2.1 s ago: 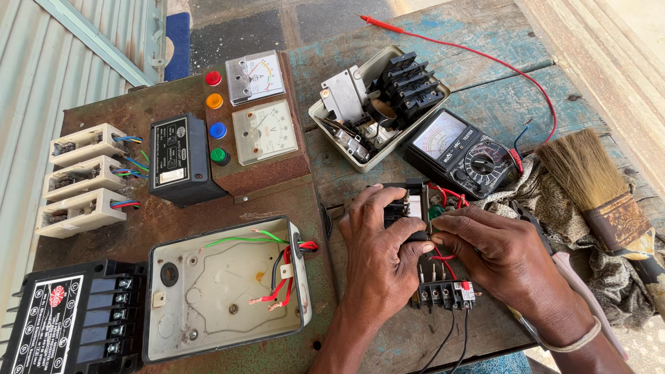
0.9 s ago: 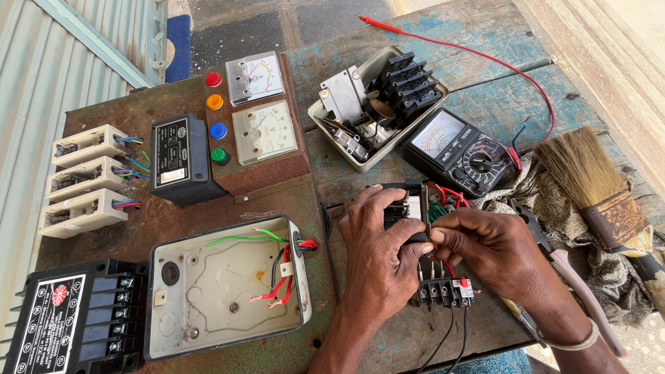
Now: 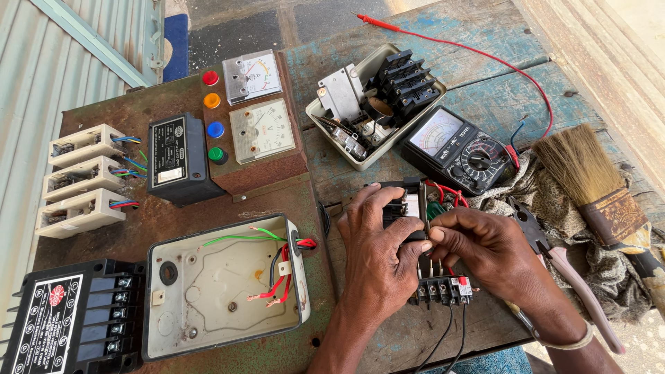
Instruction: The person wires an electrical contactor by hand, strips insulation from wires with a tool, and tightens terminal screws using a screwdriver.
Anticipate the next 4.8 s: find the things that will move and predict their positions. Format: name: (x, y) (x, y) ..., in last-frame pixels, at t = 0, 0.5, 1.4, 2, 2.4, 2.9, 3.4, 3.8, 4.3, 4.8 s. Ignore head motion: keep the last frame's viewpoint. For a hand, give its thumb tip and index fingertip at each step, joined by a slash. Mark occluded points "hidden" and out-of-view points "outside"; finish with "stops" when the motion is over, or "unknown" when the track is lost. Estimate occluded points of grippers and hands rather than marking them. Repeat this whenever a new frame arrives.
right hand: (437, 234)/(429, 235) (437, 242)/(437, 224) (438, 243)/(434, 227) (462, 229)/(448, 233) (441, 240)/(432, 240) (441, 243)/(434, 241) (441, 243)/(436, 239) (444, 250)/(439, 238) stops

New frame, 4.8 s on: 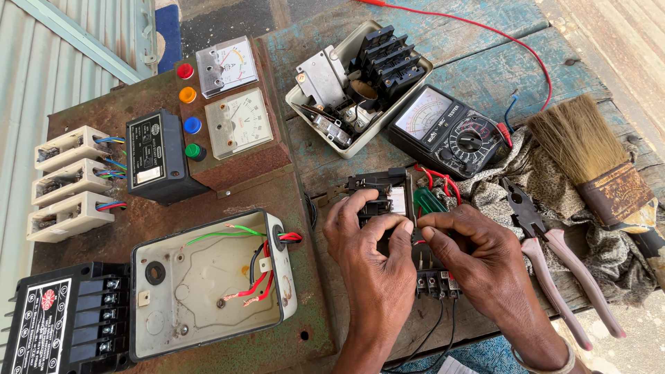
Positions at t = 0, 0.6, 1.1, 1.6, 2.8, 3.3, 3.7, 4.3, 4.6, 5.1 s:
black electrical contactor: (384, 204) (383, 204) (383, 203) (381, 200) (374, 198) (366, 197) (366, 197) (366, 197) (376, 185) (388, 192)
left hand: (410, 227)/(405, 224) (411, 226)/(407, 225) (408, 227)/(405, 224) (399, 230)/(402, 226) (396, 231)/(394, 219) (392, 228)/(388, 214) (397, 228)/(391, 218) (405, 218)/(400, 208) (406, 202)/(402, 190) (399, 186)/(393, 166)
right hand: (428, 235)/(422, 221) (428, 236)/(419, 222) (421, 229)/(419, 214) (415, 238)/(402, 212) (407, 221)/(405, 208) (412, 210)/(405, 221) (413, 220)/(401, 230) (418, 206)/(418, 216) (421, 195)/(412, 199) (405, 178)/(406, 173)

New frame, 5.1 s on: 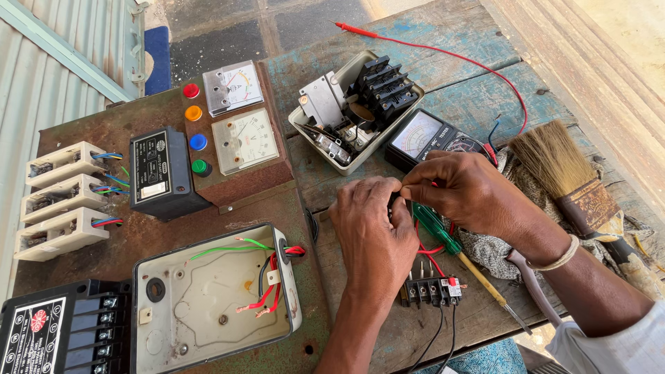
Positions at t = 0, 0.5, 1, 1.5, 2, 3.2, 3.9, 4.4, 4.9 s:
black electrical contactor: (393, 207) (399, 204) (406, 201) (420, 221) (415, 222) (415, 222) (411, 214) (401, 204) (396, 205)
left hand: (403, 201)/(398, 183) (404, 201)/(401, 190) (405, 197)/(402, 197) (409, 201)/(405, 205) (398, 200)/(400, 204) (407, 198)/(402, 204) (409, 196)/(407, 201) (423, 210)/(413, 195) (413, 210)/(407, 196)
right hand: (408, 194)/(408, 189) (413, 196)/(406, 190) (444, 203)/(435, 190) (446, 232)/(433, 202) (439, 232)/(422, 194) (438, 232)/(423, 202) (438, 226)/(425, 197) (539, 175)/(542, 191) (478, 214)/(449, 212)

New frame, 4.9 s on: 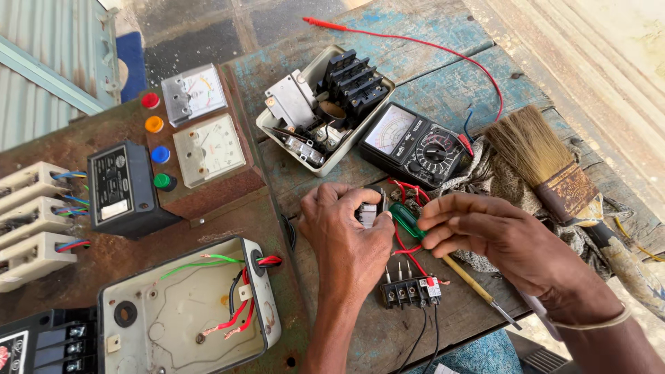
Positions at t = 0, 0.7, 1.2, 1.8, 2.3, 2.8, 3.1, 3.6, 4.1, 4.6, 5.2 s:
left hand: (386, 218)/(379, 203) (381, 216)/(374, 202) (382, 219)/(374, 203) (383, 220)/(373, 202) (383, 218)/(375, 204) (381, 216)/(374, 203) (382, 217)/(374, 202) (378, 219)/(374, 205) (375, 219)/(371, 204) (375, 220)/(369, 204) (370, 218)/(366, 202)
right hand: (452, 217)/(423, 217) (432, 212)/(419, 198) (415, 201)/(408, 178) (401, 199)/(395, 188) (397, 202)/(392, 191) (397, 206)/(393, 190) (393, 207)/(390, 190) (391, 207)/(391, 194) (385, 212)/(383, 195) (383, 199)/(400, 209) (379, 196)/(390, 199)

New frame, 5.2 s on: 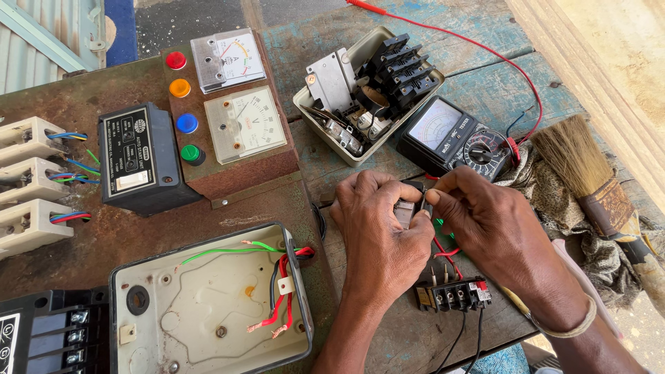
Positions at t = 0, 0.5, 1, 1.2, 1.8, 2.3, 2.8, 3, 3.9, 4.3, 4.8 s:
black electrical contactor: (405, 210) (406, 209) (407, 209) (409, 209) (408, 211) (408, 212) (407, 213) (407, 212) (411, 214) (418, 213) (416, 221)
green-handled screwdriver: (441, 223) (441, 223) (441, 223) (441, 223) (441, 223) (441, 223) (441, 223) (441, 223) (441, 223) (441, 223) (485, 248)
left hand: (419, 219)/(416, 202) (419, 219)/(417, 201) (421, 218)/(419, 201) (422, 219)/(419, 201) (423, 221)/(420, 202) (423, 221)/(422, 202) (424, 221)/(421, 204) (424, 221)/(421, 204) (425, 223)/(422, 202) (430, 220)/(424, 197) (408, 256)/(393, 169)
right hand: (434, 197)/(440, 201) (430, 206)/(438, 206) (436, 210)/(431, 189) (431, 205)/(437, 192) (430, 209)/(448, 207) (437, 210)/(436, 194) (437, 217)/(433, 195) (438, 217)/(434, 195) (440, 214)/(438, 200) (455, 204)/(453, 211) (462, 257)/(471, 237)

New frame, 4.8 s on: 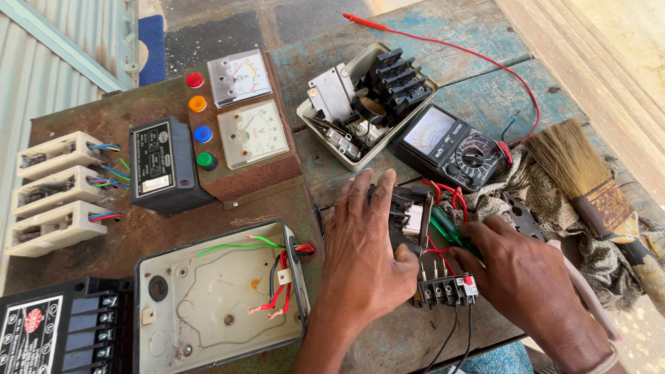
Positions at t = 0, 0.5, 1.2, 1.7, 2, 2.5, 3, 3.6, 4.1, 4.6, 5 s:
black electrical contactor: (405, 218) (398, 228) (422, 243) (362, 265) (301, 288) (194, 307) (168, 327) (217, 290) (227, 285) stops
green-handled screwdriver: (460, 239) (505, 191) (449, 241) (434, 283) (383, 288) (193, 301) (150, 275) (203, 270) (219, 270) (219, 275) (224, 279)
left hand: (399, 251)/(383, 171) (376, 259)/(379, 185) (426, 297)/(425, 152) outside/(236, 209) outside/(257, 250) (210, 373)/(170, 252) (135, 356)/(126, 318) (163, 361)/(161, 325) (180, 361)/(194, 331) (171, 367)/(187, 344) (172, 364)/(186, 351)
right hand: (454, 254)/(465, 236) (497, 208)/(495, 208) (423, 296)/(422, 171) (400, 319)/(381, 199) (363, 326)/(338, 196) (235, 350)/(165, 235) (143, 351)/(148, 244) (223, 336)/(202, 230) (249, 325)/(219, 221) (247, 330)/(222, 227) (250, 334)/(228, 224)

